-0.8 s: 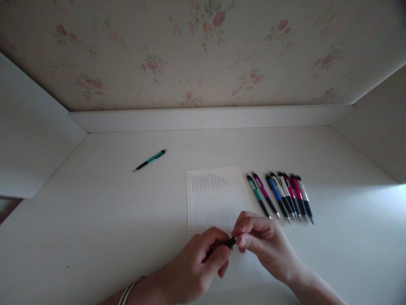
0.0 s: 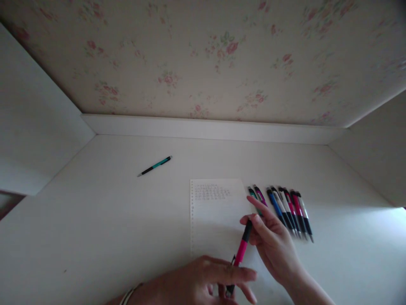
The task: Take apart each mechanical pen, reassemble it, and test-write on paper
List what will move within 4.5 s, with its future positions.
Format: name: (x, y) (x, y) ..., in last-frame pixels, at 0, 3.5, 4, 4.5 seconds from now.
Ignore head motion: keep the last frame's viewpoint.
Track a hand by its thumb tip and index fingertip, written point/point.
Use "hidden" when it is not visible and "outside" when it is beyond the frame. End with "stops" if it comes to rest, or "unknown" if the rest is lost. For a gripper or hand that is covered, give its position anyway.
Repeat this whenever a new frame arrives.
pink pen with black grip: (241, 252) (253, 198) (252, 232) (232, 257)
right hand: (250, 213)/(246, 200) (237, 191)/(236, 199) (233, 203)/(228, 198) (216, 226)/(229, 246)

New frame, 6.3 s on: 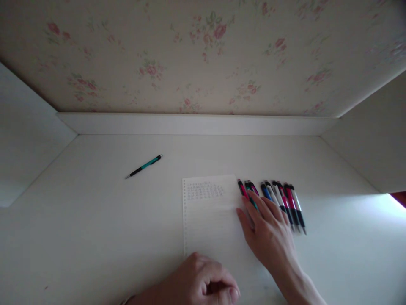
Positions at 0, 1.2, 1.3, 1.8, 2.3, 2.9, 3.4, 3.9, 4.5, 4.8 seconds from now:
teal pen barrel: (144, 166) (147, 163) (147, 161) (196, 208) (208, 224) (211, 232) stops
left hand: (237, 298)/(237, 300) (146, 163)/(145, 166) (147, 163)/(147, 167) (197, 207)/(181, 181) (209, 228)/(201, 224) (216, 236)/(216, 233) (214, 235)/(214, 232) (214, 235)/(214, 233) (213, 237)/(213, 236) (212, 237)/(213, 237)
right hand: (241, 209)/(241, 198) (226, 226)/(218, 224) (226, 227)/(218, 225) (232, 221)/(221, 218) (229, 222)/(225, 229) (232, 217)/(228, 227) (233, 213)/(227, 219) (225, 224)/(227, 227) (229, 220)/(227, 227) (232, 218)/(227, 229)

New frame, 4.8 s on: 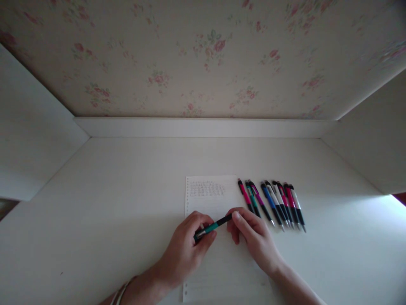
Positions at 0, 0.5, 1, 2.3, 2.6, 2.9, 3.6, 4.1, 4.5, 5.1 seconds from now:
teal pen barrel: (213, 226) (213, 225) (213, 228) (215, 237) (213, 232) (212, 232) (209, 236) (208, 236) (208, 240) (211, 232)
left hand: (213, 231)/(214, 231) (215, 230)/(218, 227) (215, 231)/(218, 230) (216, 237)/(214, 248) (213, 232)/(213, 240) (215, 236)/(213, 233) (217, 239)/(217, 232) (212, 231)/(208, 249) (214, 231)/(207, 255) (214, 239)/(218, 231)
right hand: (232, 212)/(228, 224) (234, 209)/(232, 224) (235, 210)/(238, 230) (235, 219)/(239, 238) (233, 217)/(230, 222) (232, 217)/(230, 222) (226, 223)/(224, 223) (226, 220)/(228, 233) (227, 225)/(227, 236) (228, 220)/(236, 239)

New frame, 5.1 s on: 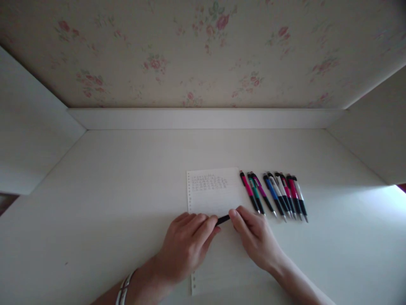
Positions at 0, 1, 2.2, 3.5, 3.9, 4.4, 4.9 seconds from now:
teal pen barrel: (213, 224) (216, 236) (212, 230) (205, 220) (214, 223) (216, 223) (211, 219)
silver pen tip cone: hidden hidden (230, 218) hidden (221, 208) stops
black rubber grip sleeve: hidden hidden hidden hidden (221, 218) (223, 221) (235, 208)
left hand: (216, 230)/(219, 222) (219, 234)/(215, 252) (218, 218)/(209, 236) (211, 210)/(212, 224) (218, 218)/(210, 236) (221, 221)/(208, 243) (215, 216)/(215, 231)
right hand: (230, 211)/(238, 230) (231, 221)/(234, 243) (231, 219)/(227, 216) (225, 217)/(215, 214) (220, 224)/(214, 220) (222, 224)/(219, 225) (237, 204)/(237, 211)

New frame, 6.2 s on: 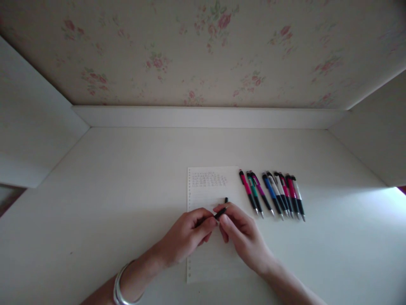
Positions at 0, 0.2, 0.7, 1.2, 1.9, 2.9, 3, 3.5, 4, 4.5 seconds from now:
black pen front tube: (221, 213) (222, 212) (229, 207) (224, 204) (222, 207) (232, 201) (230, 204) (239, 199) (236, 198) (232, 202)
left hand: (219, 218)/(215, 233) (219, 220)/(218, 235) (225, 214)/(225, 232) (220, 215)/(224, 226) (218, 218)/(222, 233) (217, 218)/(222, 216) (219, 219)/(222, 216) (219, 216)/(219, 226) stops
right hand: (218, 215)/(214, 217) (218, 210)/(219, 222) (224, 207)/(220, 205) (227, 207)/(226, 188) (225, 212)/(223, 186) (232, 202)/(233, 192) (228, 206)/(229, 196) (239, 201)/(239, 194) (234, 202)/(233, 199) (231, 205)/(227, 210)

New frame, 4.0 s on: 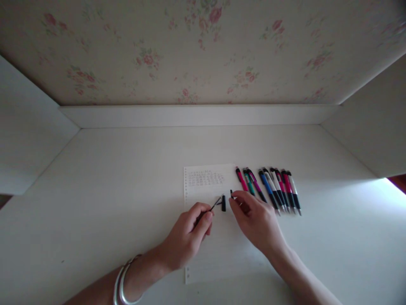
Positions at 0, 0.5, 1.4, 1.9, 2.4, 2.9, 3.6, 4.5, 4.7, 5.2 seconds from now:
teal pen barrel: (200, 219) (202, 219) (203, 222) (204, 222) (204, 224) (204, 224) (211, 227) (211, 214) (207, 213) (208, 205)
thin ink refill: (213, 207) (216, 207) (218, 210) (217, 204) (245, 198) (233, 200) stops
small metal spring: hidden (225, 198) (230, 202) (233, 201) (233, 201) hidden hidden hidden hidden hidden
left hand: (213, 213)/(212, 224) (215, 215)/(215, 225) (217, 218)/(215, 231) (218, 218)/(215, 229) (218, 220)/(217, 230) (218, 220)/(218, 229) (224, 232)/(219, 216) (209, 221)/(214, 214) (205, 222)/(213, 210) (204, 216)/(214, 203)
right hand: (231, 200)/(230, 197) (228, 203)/(224, 208) (231, 200)/(235, 212) (224, 222)/(211, 212) (246, 193)/(241, 192) (236, 200)/(230, 201) (219, 218)/(216, 227) (226, 208)/(221, 207) (234, 198)/(231, 194) (239, 200)/(232, 200)

